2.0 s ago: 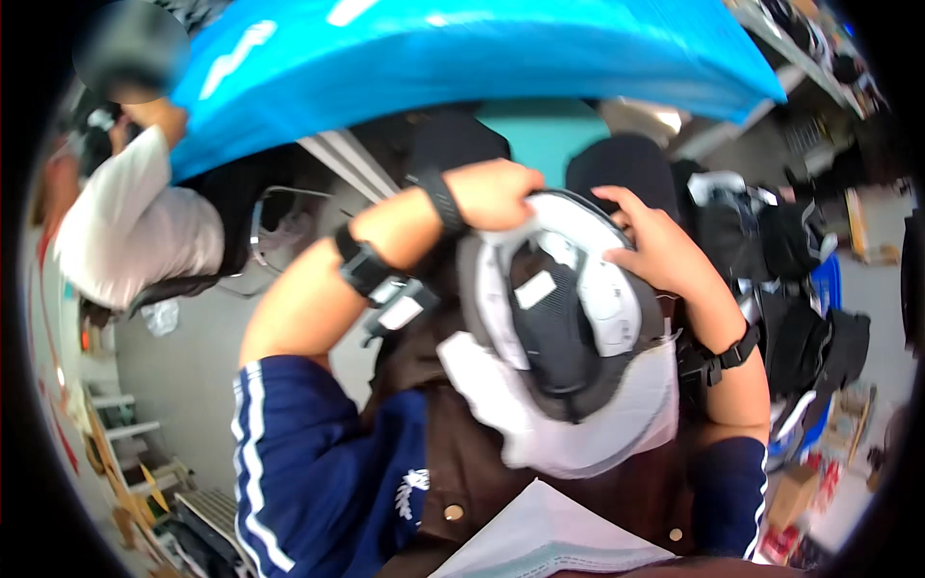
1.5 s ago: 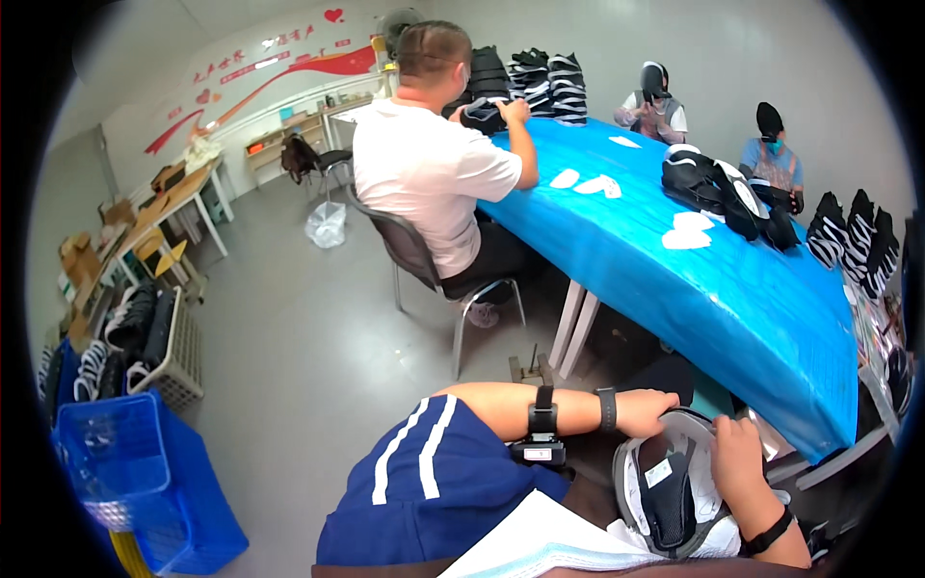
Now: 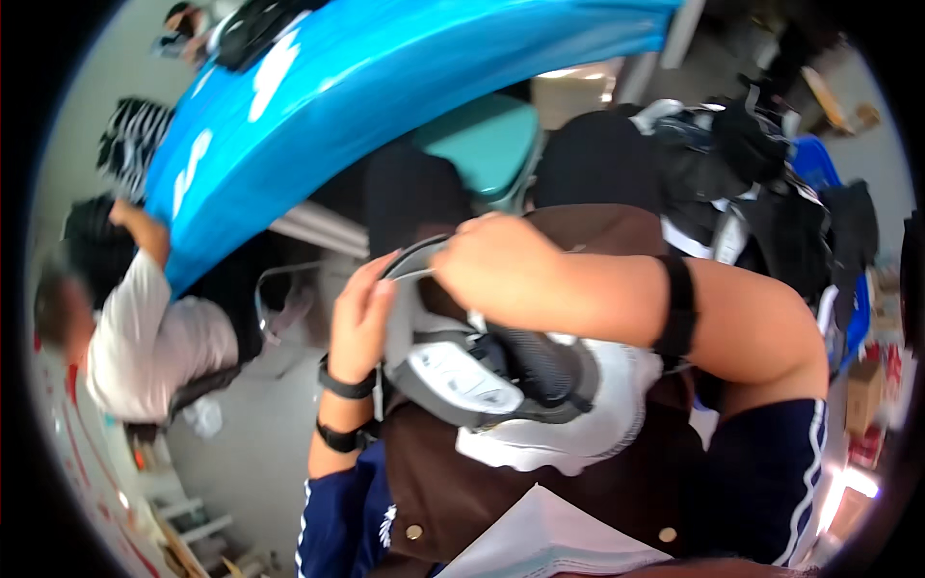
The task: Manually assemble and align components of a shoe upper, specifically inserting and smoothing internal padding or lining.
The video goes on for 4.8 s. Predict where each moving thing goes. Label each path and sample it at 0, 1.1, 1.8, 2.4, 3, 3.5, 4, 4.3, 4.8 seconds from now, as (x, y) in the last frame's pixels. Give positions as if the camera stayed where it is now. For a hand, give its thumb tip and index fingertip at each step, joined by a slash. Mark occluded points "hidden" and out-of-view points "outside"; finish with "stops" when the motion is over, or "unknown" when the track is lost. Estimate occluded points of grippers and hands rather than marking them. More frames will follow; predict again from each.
black and white shoe upper: (513, 364) (534, 354) (541, 337) (506, 284) (519, 280) (539, 294) (542, 318) (535, 306) (639, 212)
left hand: (388, 277)/(394, 259) (445, 239)/(442, 231) (458, 237)/(457, 228) (414, 236)/(400, 199) (457, 214)/(443, 211) (467, 233)/(454, 230) (521, 234)/(492, 208) (495, 229)/(481, 198) (408, 182)/(456, 139)
right hand: (466, 277)/(470, 270) (479, 233)/(484, 213) (480, 227)/(475, 185) (475, 196)/(480, 174) (495, 193)/(492, 176) (556, 229)/(565, 217) (544, 204)/(571, 202) (558, 211)/(575, 201) (744, 161)/(748, 157)

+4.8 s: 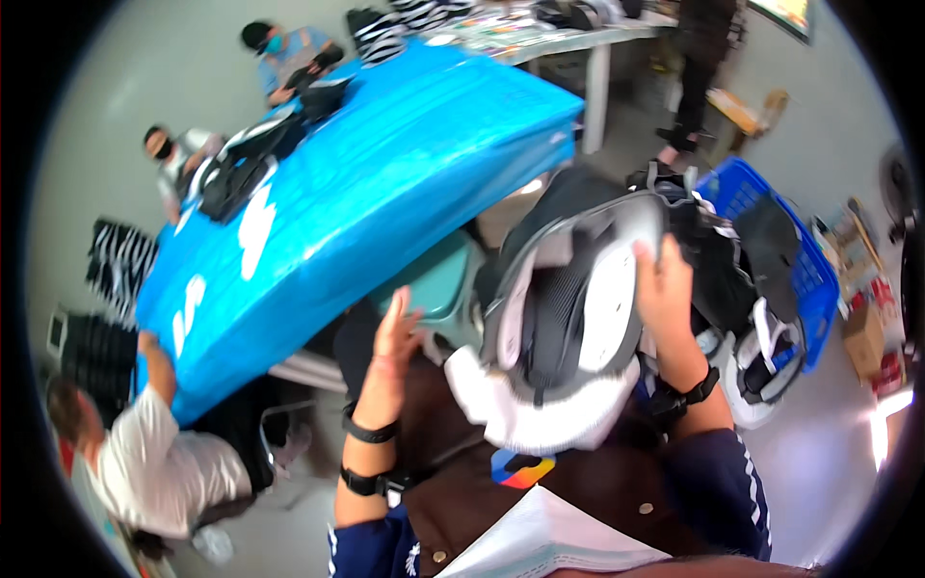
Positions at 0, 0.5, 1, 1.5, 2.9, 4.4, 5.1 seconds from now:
black and white shoe upper: (561, 321) hidden (806, 427) (753, 398) (754, 367) stops
black strap-on camera with cable: (385, 500) (385, 500) (385, 500) (385, 500) (385, 500) (444, 392) (465, 377)
left hand: (384, 347)/(411, 304) (442, 349)/(436, 372) (402, 336)/(402, 355) (406, 335)/(407, 351) (411, 330)/(413, 343) (434, 359)/(433, 347) (425, 297)/(428, 295)

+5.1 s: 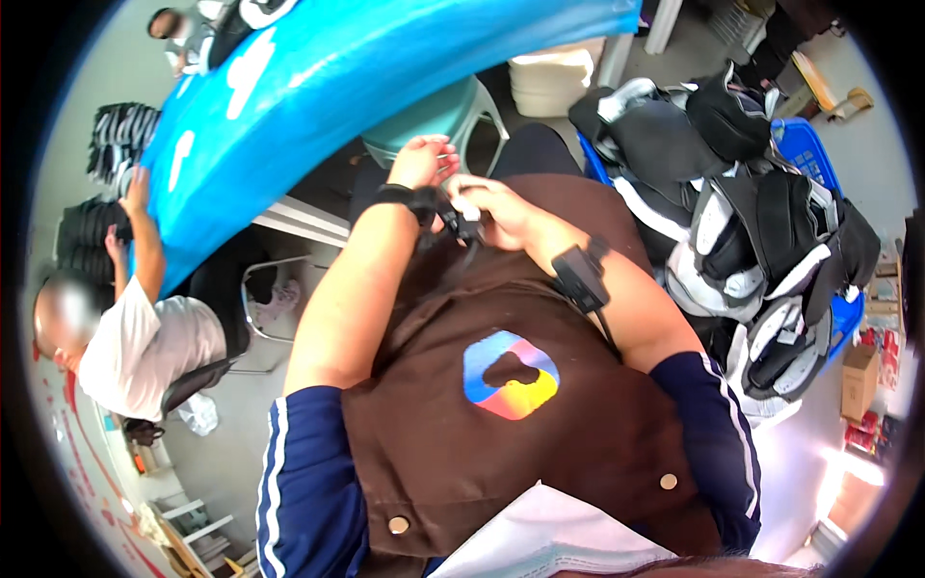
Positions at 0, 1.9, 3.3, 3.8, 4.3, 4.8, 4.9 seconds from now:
black strap-on camera with cable: (457, 220) (492, 241) (327, 107) (266, 37) (309, 15) stops
black strap-on camera with cable: (581, 277) (581, 277) (581, 277) (581, 277) (581, 277) (581, 241) (572, 250)
left hand: (441, 135)/(445, 134) (490, 165)/(508, 151) (272, 110)/(277, 91) (268, 34)/(270, 27) (415, 68)/(413, 50) (585, 242)/(580, 211) (580, 255)/(583, 229)
right hand: (454, 194)/(451, 194) (489, 276)/(461, 253) (399, 147)/(404, 86) (534, 133)/(547, 103) (511, 116)/(516, 98) (528, 130)/(535, 121) (532, 135)/(538, 128)

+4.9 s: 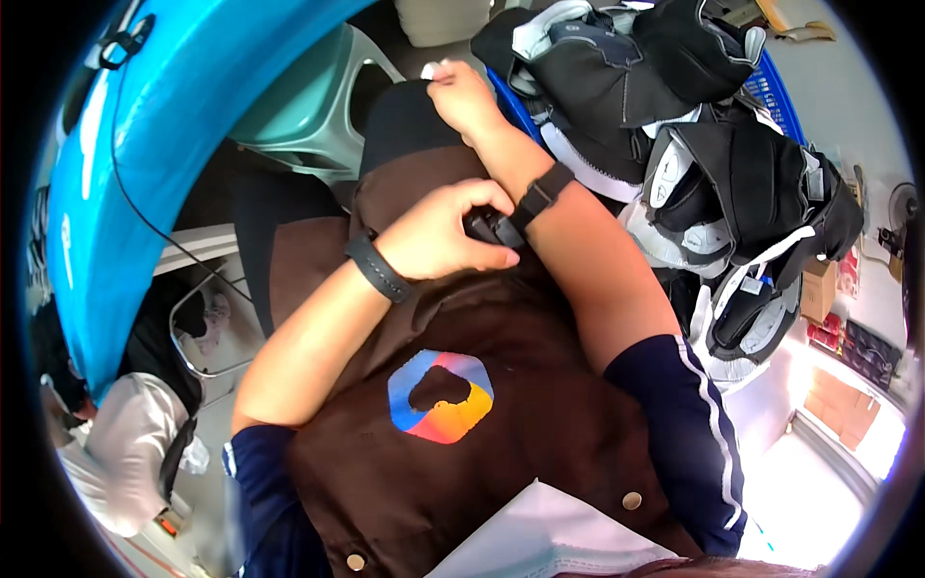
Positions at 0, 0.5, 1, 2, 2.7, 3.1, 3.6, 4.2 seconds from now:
black strap-on camera with cable: (499, 225) (470, 135) (415, 151) (440, 158) (453, 168) (439, 173) (329, 144) (377, 182)
left hand: (511, 255)/(510, 217) (503, 152)/(494, 147) (407, 132)/(411, 145) (436, 147)/(440, 157) (436, 149)/(444, 160) (426, 153)/(434, 166) (307, 118)/(323, 121) (374, 166)/(374, 153)
right hand: (426, 84)/(433, 71) outside (343, 74)/(346, 62) (379, 91)/(375, 87) (413, 97)/(403, 82) (444, 175)/(410, 123) (549, 349)/(431, 214) (517, 26)/outside

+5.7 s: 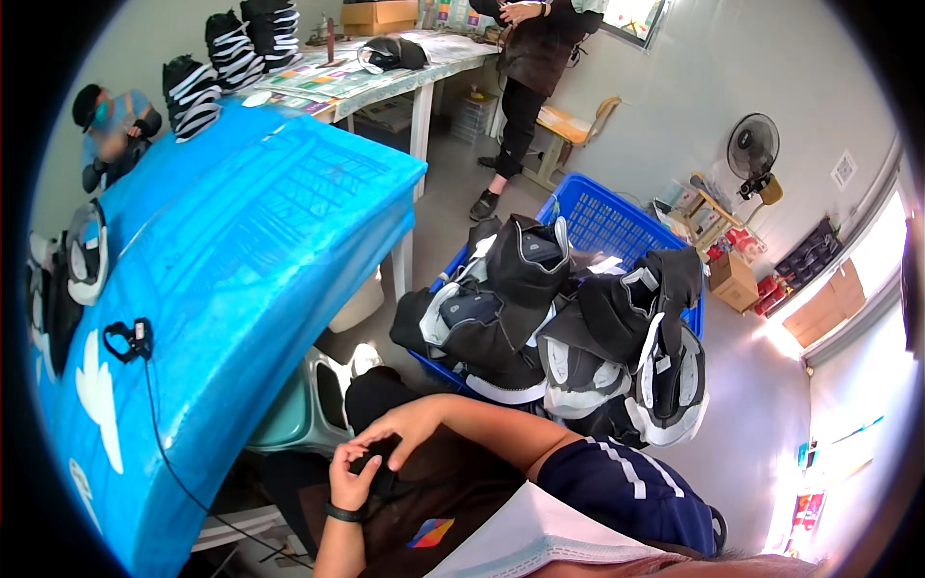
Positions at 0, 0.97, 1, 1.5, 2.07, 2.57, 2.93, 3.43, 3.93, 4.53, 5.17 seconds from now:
black strap-on camera with cable: (376, 462) (368, 458) (368, 458) (367, 454) (377, 468) (346, 449) (295, 405) (303, 144) (340, 171) (299, 154) (299, 154)
left hand: (377, 456)/(363, 451) (360, 450)/(351, 443) (359, 451)/(349, 444) (358, 463)/(350, 458) (384, 484)/(381, 476) (350, 437)/(346, 445) (281, 425)/(286, 408) (319, 485)/(314, 478) (334, 479)/(331, 465) (314, 489)/(305, 472) (308, 477)/(300, 461)
right hand: (396, 465)/(349, 443) (378, 451)/(368, 441) (378, 454)/(369, 442) (382, 449)/(376, 433) (390, 448)/(376, 441) (384, 459)/(375, 439) (345, 421)/(329, 386) (299, 174)/(317, 156) (331, 211)/(355, 195) (325, 260)/(326, 225) (438, 238)/(435, 205)

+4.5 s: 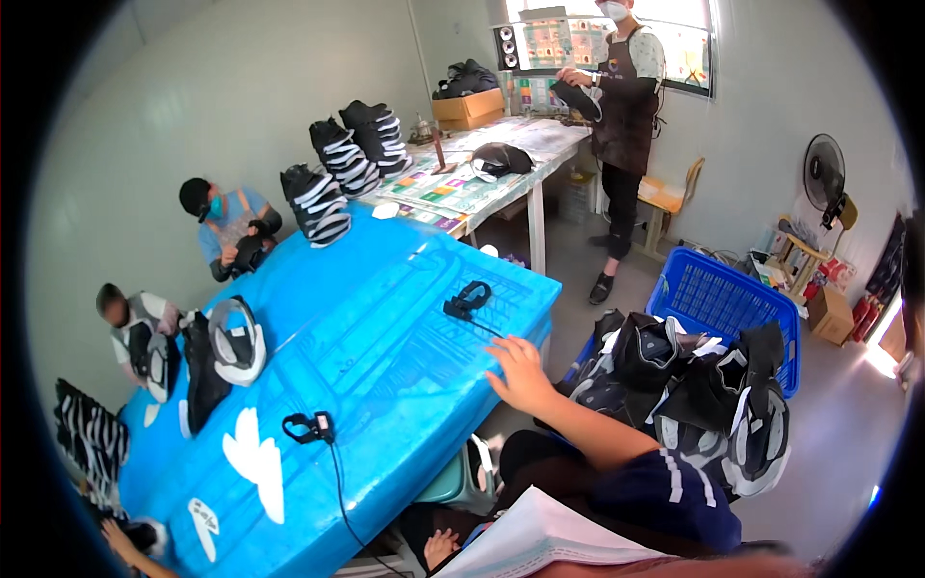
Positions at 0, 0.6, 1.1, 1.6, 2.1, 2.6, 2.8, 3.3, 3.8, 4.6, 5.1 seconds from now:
left hand: (452, 541)/(446, 526) (450, 531)/(444, 518) (454, 524)/(449, 511) (157, 540)/(143, 520) (207, 521)/(196, 504) (215, 508)/(207, 495) (215, 507)/(207, 495) (214, 506)/(207, 498) (210, 515)/(204, 509) (184, 521)/(179, 521) (353, 545)/(345, 546)
right hand: (491, 371)/(491, 346) (579, 353)/(576, 330) (563, 412)/(561, 353) (468, 547)/(427, 547) (515, 461)/(481, 416) (531, 453)/(541, 392) (527, 455)/(528, 394) (560, 495)/(504, 429) (530, 499)/(511, 487) (547, 482)/(539, 473) (532, 502)/(525, 486)

